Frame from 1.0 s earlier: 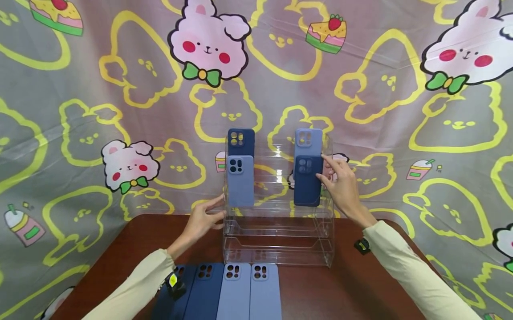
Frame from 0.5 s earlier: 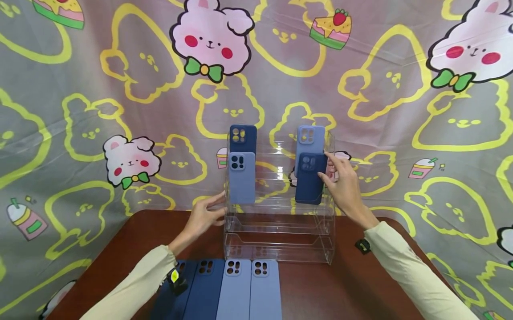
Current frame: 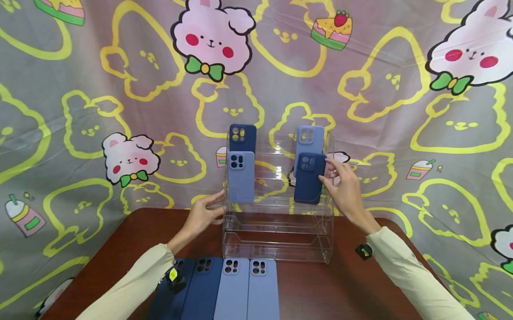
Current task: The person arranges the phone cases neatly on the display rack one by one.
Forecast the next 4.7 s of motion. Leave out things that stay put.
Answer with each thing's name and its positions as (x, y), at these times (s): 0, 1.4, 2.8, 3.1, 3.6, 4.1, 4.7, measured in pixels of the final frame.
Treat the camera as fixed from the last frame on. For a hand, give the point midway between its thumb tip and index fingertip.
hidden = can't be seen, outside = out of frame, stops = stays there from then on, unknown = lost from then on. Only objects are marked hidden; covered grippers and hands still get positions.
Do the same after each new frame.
light blue phone case: (264, 290) (264, 290) (269, 297) (269, 296) (269, 293) (268, 284) (268, 246)
right hand: (323, 168) (276, 231) (273, 285) (276, 281) (274, 273) (274, 257) (278, 221)

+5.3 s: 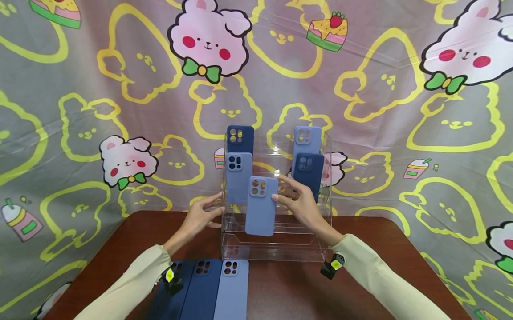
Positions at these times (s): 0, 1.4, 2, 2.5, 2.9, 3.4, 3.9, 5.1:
light blue phone case: (261, 205) (243, 205) stops
light blue phone case: (232, 291) (232, 291) (232, 291) (232, 291) (232, 291) (232, 291) (232, 291) (251, 292)
right hand: (274, 187) (254, 189) (249, 189) (254, 193) (251, 207) (249, 229) (237, 272) (254, 265)

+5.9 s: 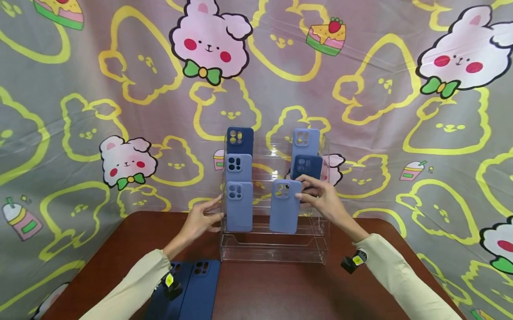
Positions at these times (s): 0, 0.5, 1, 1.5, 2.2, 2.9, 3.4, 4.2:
light blue phone case: (285, 206) (297, 202) (299, 207) stops
dark blue phone case: (166, 301) (166, 301) (166, 301) (166, 301) (166, 301) (166, 301) (173, 291) (170, 279)
left hand: (222, 205) (222, 205) (223, 205) (223, 205) (215, 208) (189, 243) (175, 274) (162, 248)
right hand: (295, 190) (307, 185) (309, 189) (318, 190) (328, 202) (327, 206) stops

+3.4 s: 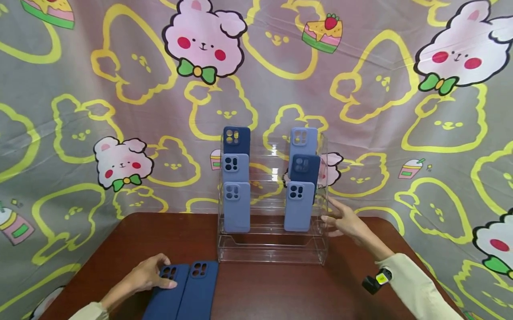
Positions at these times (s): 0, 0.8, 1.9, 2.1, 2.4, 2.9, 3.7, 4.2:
dark blue phone case: (168, 294) (163, 282) (233, 226) (231, 219) (231, 222) (233, 232) stops
left hand: (172, 276) (158, 250) (221, 202) (218, 195) (220, 202) (224, 213) (215, 213) (202, 233)

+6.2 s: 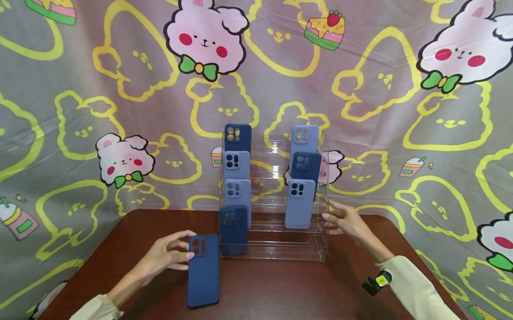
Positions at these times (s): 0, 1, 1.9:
dark blue phone case: (204, 270) (261, 209) hidden
left hand: (194, 244) (251, 193) unknown

